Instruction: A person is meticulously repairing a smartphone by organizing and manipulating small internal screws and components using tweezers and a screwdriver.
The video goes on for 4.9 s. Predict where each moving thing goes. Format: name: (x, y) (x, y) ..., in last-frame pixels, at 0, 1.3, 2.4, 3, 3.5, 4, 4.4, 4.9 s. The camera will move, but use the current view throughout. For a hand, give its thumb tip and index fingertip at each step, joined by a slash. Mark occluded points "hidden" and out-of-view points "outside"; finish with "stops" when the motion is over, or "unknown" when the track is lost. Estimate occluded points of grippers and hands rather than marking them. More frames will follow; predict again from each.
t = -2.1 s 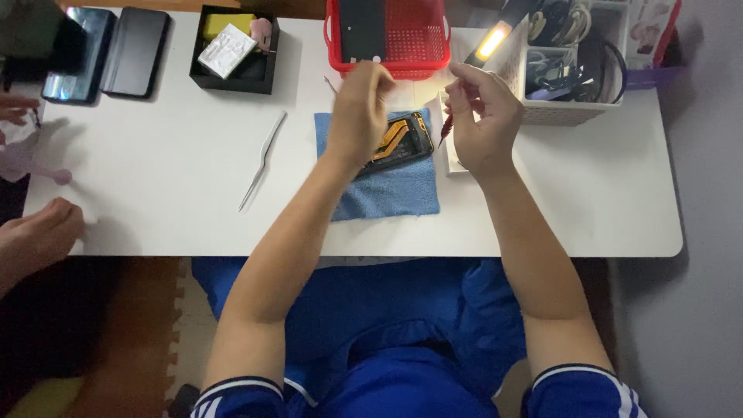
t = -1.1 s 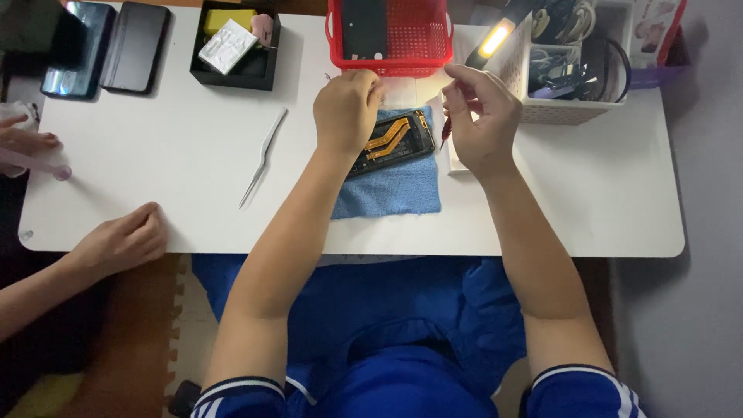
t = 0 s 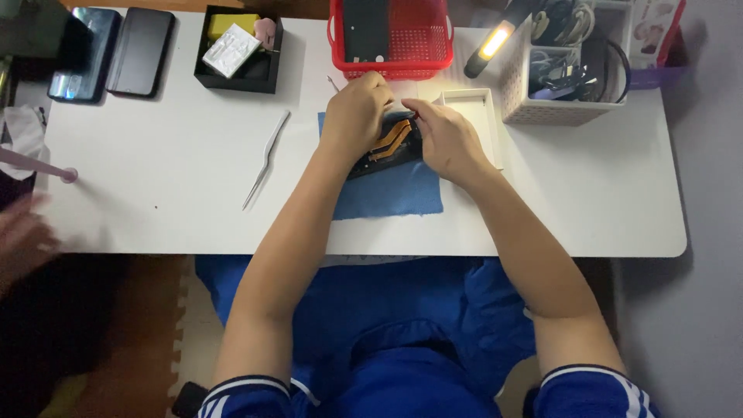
left hand: (381, 105)/(386, 106) (386, 98)/(389, 94) (216, 234)/(189, 214) (198, 225)/(184, 214) (218, 248)/(213, 244) (267, 234)/(272, 236) (400, 121)/(399, 111) (392, 104)/(388, 88)

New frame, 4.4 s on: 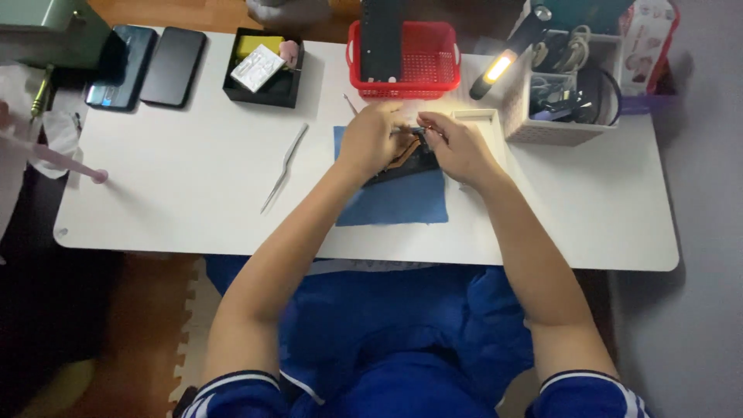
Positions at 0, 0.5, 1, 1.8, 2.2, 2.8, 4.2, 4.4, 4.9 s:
red precision screwdriver: (423, 129) (434, 128) (437, 128) (481, 125) (497, 134) hidden (540, 186) stops
small silver and black phone part: hidden hidden hidden (475, 176) (444, 188) (364, 167) (374, 142) (375, 147) (378, 157)
left hand: (411, 135)/(410, 126) (403, 120)/(399, 105) (394, 128)/(394, 126) (447, 196)/(439, 152) (447, 197)/(446, 190) (367, 172)/(363, 153) (371, 187)/(347, 140) stops
right hand: (429, 130)/(420, 113) (429, 133)/(419, 111) (434, 128)/(419, 110) (476, 93)/(458, 87) (502, 90)/(485, 78) (509, 107)/(500, 89) (399, 147)/(377, 124) (379, 162)/(365, 147) (380, 157)/(377, 154)

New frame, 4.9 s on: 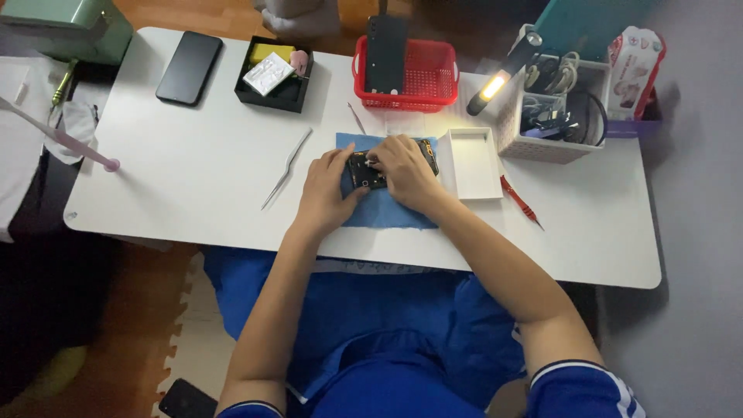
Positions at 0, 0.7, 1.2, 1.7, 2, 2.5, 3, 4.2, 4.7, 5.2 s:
opened black smartphone with orange flex cables: (390, 164) (390, 165) (396, 163) (393, 163) (392, 161) (388, 161) (390, 166) (410, 154) stops
small silver and black phone part: (374, 161) (434, 119) (473, 116) (558, 192) (547, 192) stops
left hand: (363, 190)/(351, 145) (379, 192)/(378, 171) (384, 189)/(375, 172) (384, 188)/(373, 182) (388, 189)/(370, 178) (388, 184)/(391, 153) (386, 191)/(402, 142) (429, 125)/(423, 155) (427, 124)/(424, 157) (421, 125)/(426, 157)
right hand: (376, 163)/(373, 159) (436, 118)/(432, 114) (477, 116)/(472, 107) (559, 197)/(561, 188) (553, 191)/(568, 176) (426, 132)/(421, 124) (449, 113)/(441, 109) (427, 134)/(429, 100) (426, 135)/(429, 101) (417, 146)/(425, 99)

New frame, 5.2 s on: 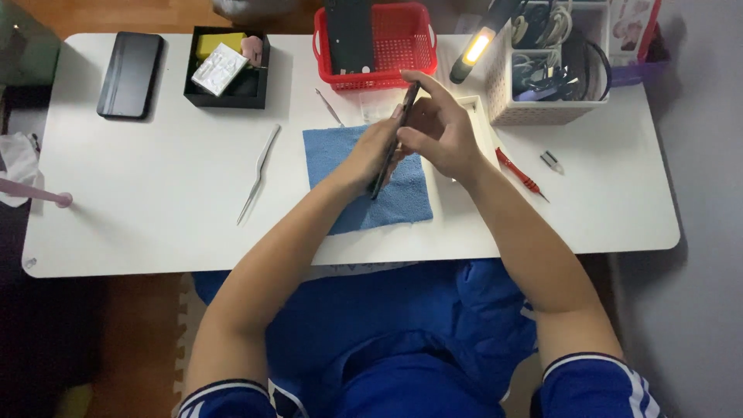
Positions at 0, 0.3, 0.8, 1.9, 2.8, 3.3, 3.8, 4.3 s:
opened black smartphone with orange flex cables: (396, 139) (412, 127) (420, 133) (420, 110) (391, 130) (377, 129) stops
long silver tweezers: (259, 174) (259, 174) (259, 174) (259, 174) (259, 174) (328, 132) (432, 69) (415, 113)
left hand: (401, 106)/(413, 140) (400, 106)/(420, 107) (411, 121)/(413, 105) (400, 107)/(399, 115) (416, 131)/(397, 65) (404, 121)/(378, 66) stops
right hand: (400, 131)/(401, 75) (428, 114)/(443, 51) (416, 107)/(392, 77) (464, 114)/(426, 86) (279, 179)/(257, 179) (212, 179)/(202, 173) outside (447, 86)/(432, 49)

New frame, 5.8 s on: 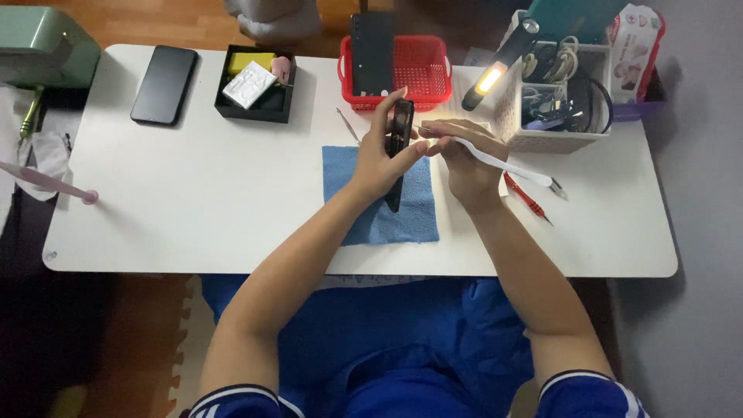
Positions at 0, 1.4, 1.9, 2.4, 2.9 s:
opened black smartphone with orange flex cables: (398, 151) (402, 154) (405, 160) (404, 153) (386, 130)
long silver tweezers: (485, 157) (477, 172) (481, 184) (495, 179) (459, 118)
left hand: (429, 143)/(402, 87) (434, 153)/(404, 89) (430, 163)/(409, 99) (432, 156)/(404, 96) (409, 125)/(373, 77)
right hand: (438, 139)/(429, 124) (429, 145)/(429, 137) (426, 149)/(429, 146) (437, 148)/(434, 139) (510, 102)/(479, 113)

